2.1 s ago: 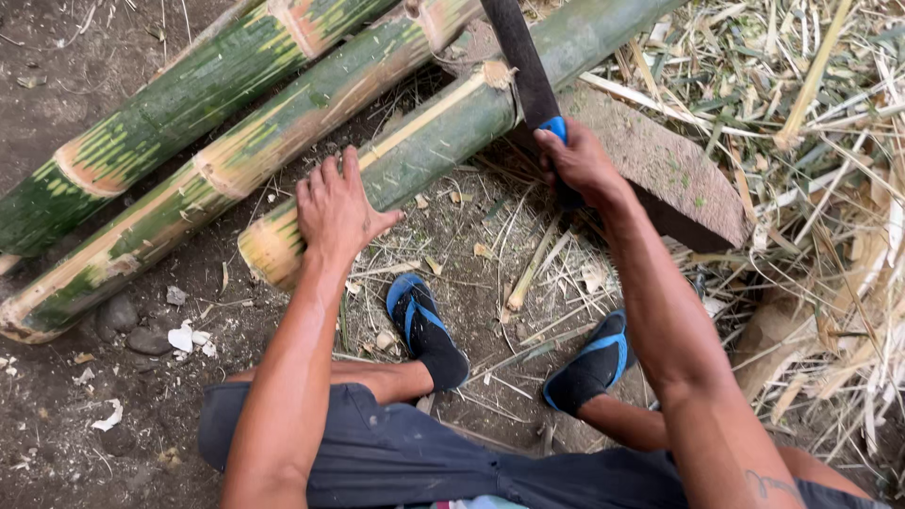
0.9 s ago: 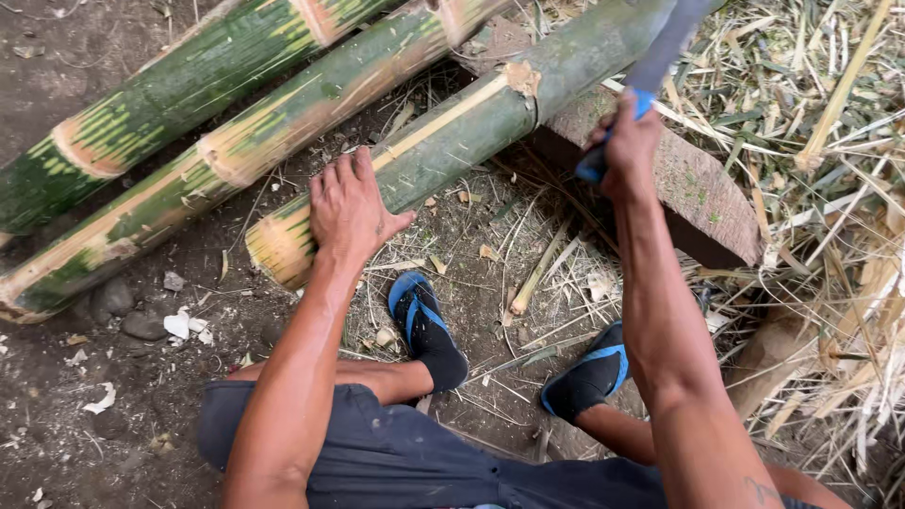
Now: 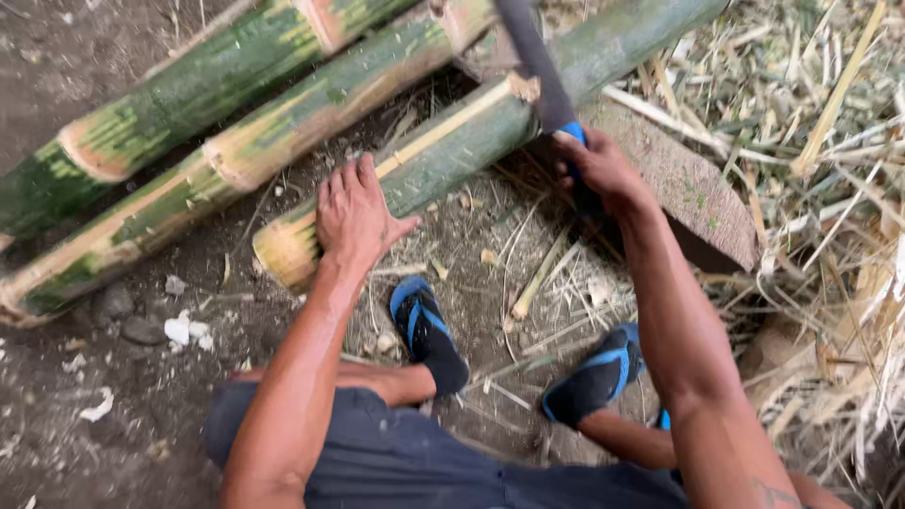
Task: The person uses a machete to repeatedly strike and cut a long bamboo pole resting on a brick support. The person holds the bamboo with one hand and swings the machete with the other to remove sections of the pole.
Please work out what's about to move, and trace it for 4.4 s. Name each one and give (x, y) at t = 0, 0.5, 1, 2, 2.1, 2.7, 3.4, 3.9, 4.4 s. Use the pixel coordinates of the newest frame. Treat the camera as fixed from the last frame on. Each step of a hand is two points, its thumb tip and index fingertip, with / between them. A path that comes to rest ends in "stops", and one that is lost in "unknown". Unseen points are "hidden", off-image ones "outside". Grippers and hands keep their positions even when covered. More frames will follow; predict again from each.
machete with blue handle: (547, 88) (504, 112) (478, 151) (492, 147) (499, 165) (488, 155) (520, 184) (560, 142) (529, 152)
long green bamboo pole: (488, 124) (476, 133) (545, 185) (545, 185) (545, 185) (536, 120) (521, 126) (506, 133) (511, 132)
left hand: (417, 225)/(362, 153) (423, 228)/(357, 147) (510, 118)/(483, 75) (281, 180)/(338, 143) (390, 182)/(452, 136) (443, 186)/(411, 124) (440, 228)/(396, 159) stops
right hand: (559, 136)/(559, 148) (535, 157)/(538, 165) (486, 210)/(506, 210) (508, 214)/(532, 202) (508, 210)/(532, 200) (500, 223)/(525, 213) (554, 239)/(583, 235) (567, 222)/(594, 227) (562, 207)/(592, 204)

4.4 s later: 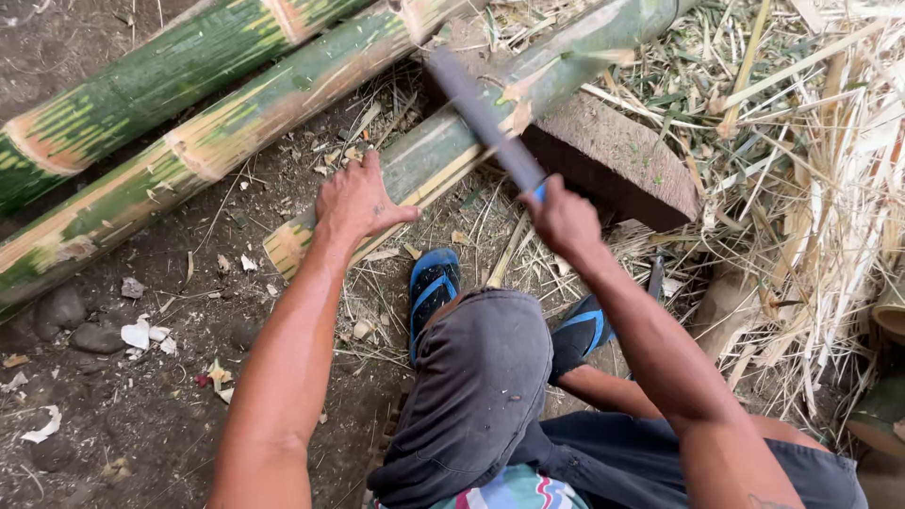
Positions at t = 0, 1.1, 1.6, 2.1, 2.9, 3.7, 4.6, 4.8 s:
machete with blue handle: (498, 139) (540, 144) (540, 133) (572, 117) (519, 150) (650, 136) (631, 141) (532, 154)
long green bamboo pole: (478, 120) (478, 127) (485, 131) (500, 131) (493, 132) (510, 132) (516, 144) (513, 133)
left hand: (420, 219)/(364, 153) (424, 225)/(373, 158) (430, 228)/(379, 162) (433, 227)/(387, 166) (430, 224)/(388, 166) (441, 228)/(398, 175) (452, 232)/(407, 176) (452, 230)/(412, 178)
right hand: (533, 189)/(561, 185) (569, 202)/(594, 201) (547, 208)/(570, 211) (589, 171)/(602, 184) (557, 207)/(583, 208) (632, 177)/(637, 199) (618, 168)/(627, 198) (581, 210)/(604, 213)

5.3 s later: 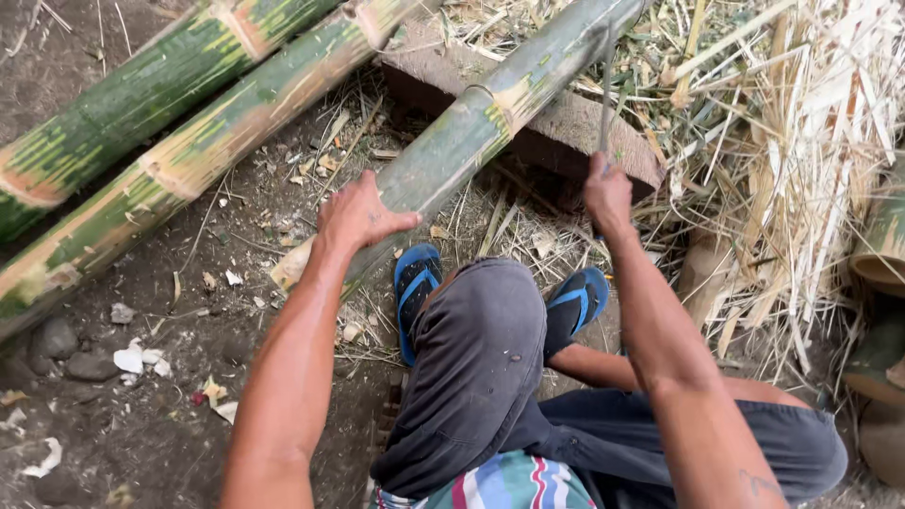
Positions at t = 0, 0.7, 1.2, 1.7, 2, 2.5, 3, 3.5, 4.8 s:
machete with blue handle: (605, 120) (542, 125) (525, 117) (570, 120) (555, 132) (532, 140) (462, 191) (557, 97) (567, 89)
long green bamboo pole: (471, 130) (464, 133) (467, 134) (493, 138) (467, 128) stops
left hand: (414, 228)/(366, 184) (427, 225)/(369, 170) (428, 228)/(368, 168) (419, 210)/(401, 185) (411, 222)/(376, 164) (429, 220)/(379, 152) (419, 221)/(377, 161) (417, 222)/(382, 157) (423, 217)/(380, 159)
right hand: (586, 156)/(592, 177) (560, 175)/(582, 184) (552, 160)/(578, 169) (575, 185)/(599, 193) (570, 196)/(594, 194) (552, 193)/(573, 196) (520, 223)/(546, 213) (560, 164)/(580, 172) (580, 149)/(600, 158)

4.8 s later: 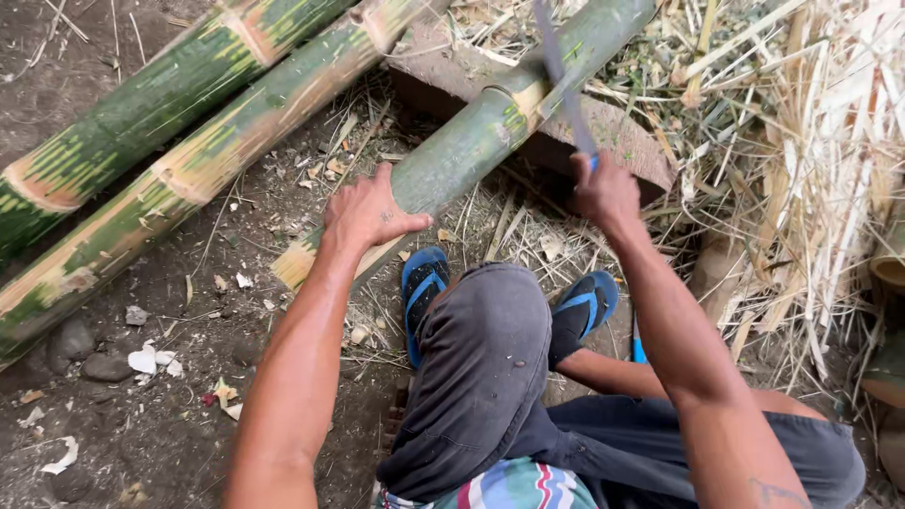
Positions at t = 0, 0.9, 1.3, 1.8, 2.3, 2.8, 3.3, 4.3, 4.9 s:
machete with blue handle: (568, 96) (499, 164) (558, 131) (520, 144) (572, 137) (554, 150) (529, 121) (469, 173) (509, 128)
long green bamboo pole: (474, 137) (479, 138) (476, 146) (478, 142) (505, 143) (476, 131) (466, 130) (456, 134) (445, 129)
left hand: (425, 224)/(383, 167) (442, 231)/(389, 157) (442, 233)/(390, 163) (445, 235)/(390, 164) (436, 205)/(416, 177) (418, 221)/(376, 156) (435, 209)/(375, 155) (418, 213)/(360, 164) (415, 212)/(358, 161)
right hand: (582, 154)/(603, 163) (552, 207)/(575, 202) (582, 184)/(602, 190) (571, 189)/(594, 193) (560, 205)/(583, 212) (566, 216)/(590, 210) (539, 191)/(564, 196) (527, 213)/(549, 209) (517, 206)/(539, 202)

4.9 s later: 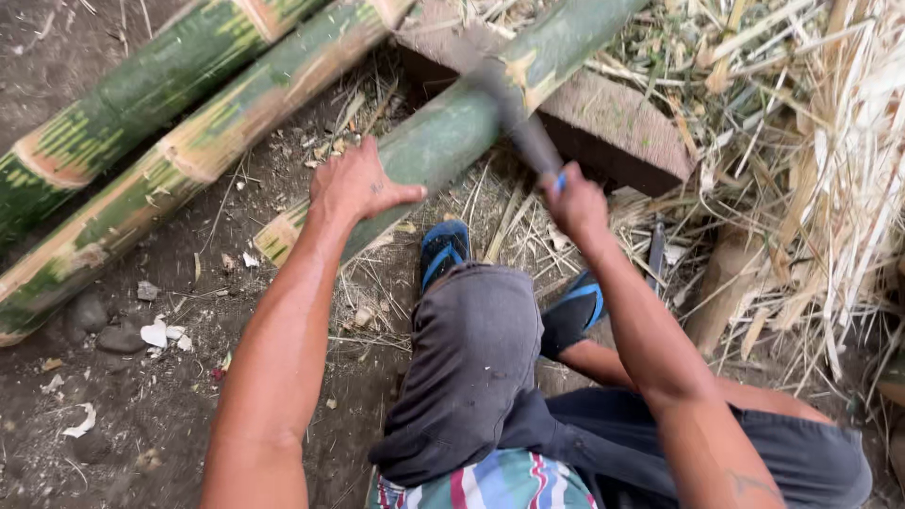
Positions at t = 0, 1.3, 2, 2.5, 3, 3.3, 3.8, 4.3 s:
machete with blue handle: (520, 124) (510, 144) (600, 134) (455, 187) (613, 110) (468, 178) (605, 119) (535, 124)
long green bamboo pole: (455, 124) (460, 130) (485, 138) (474, 138) (469, 141) (474, 133) (475, 138) (471, 132)
left hand: (422, 208)/(366, 154) (424, 206)/(371, 159) (418, 211)/(401, 159) (422, 222)/(378, 158) (421, 218)/(381, 154) (420, 215)/(389, 160) stops
right hand: (526, 205)/(549, 202) (555, 188)/(580, 189) (598, 189)/(617, 201) (519, 221)/(543, 217) (607, 146)/(611, 170) (532, 215)/(554, 211) (598, 162)/(606, 179) (537, 186)/(555, 194)

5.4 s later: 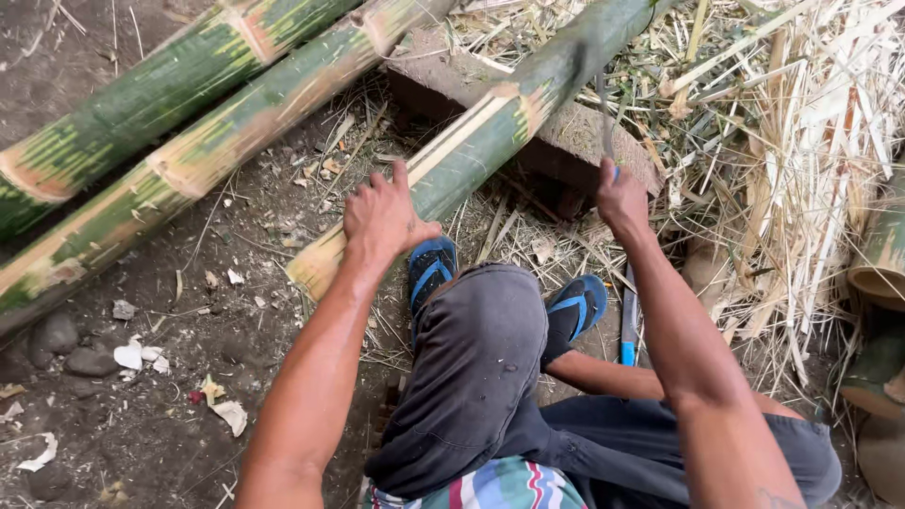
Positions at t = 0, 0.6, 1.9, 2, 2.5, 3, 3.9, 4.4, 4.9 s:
machete with blue handle: (605, 124) (510, 160) (587, 143) (583, 155) (577, 144) (624, 100) (537, 138) (362, 139) (343, 124)
long green bamboo pole: (481, 139) (483, 145) (462, 112) (446, 115) (465, 145) (486, 175) (440, 195) (400, 215) (406, 190)
left hand: (439, 232)/(390, 157) (445, 234)/(395, 161) (508, 140)/(479, 57) (488, 133)/(451, 66) (520, 111)/(493, 87) (489, 150)/(487, 170) (445, 170)/(448, 164) (380, 221)/(380, 194) (356, 293)/(322, 218)
right hand: (598, 161)/(594, 190) (563, 184)/(586, 183) (574, 202)/(594, 212) (570, 208)/(589, 220) (554, 147)/(546, 154) (559, 159)/(562, 165) (474, 189)/(485, 198) (426, 202)/(441, 165) (389, 187)/(402, 160)

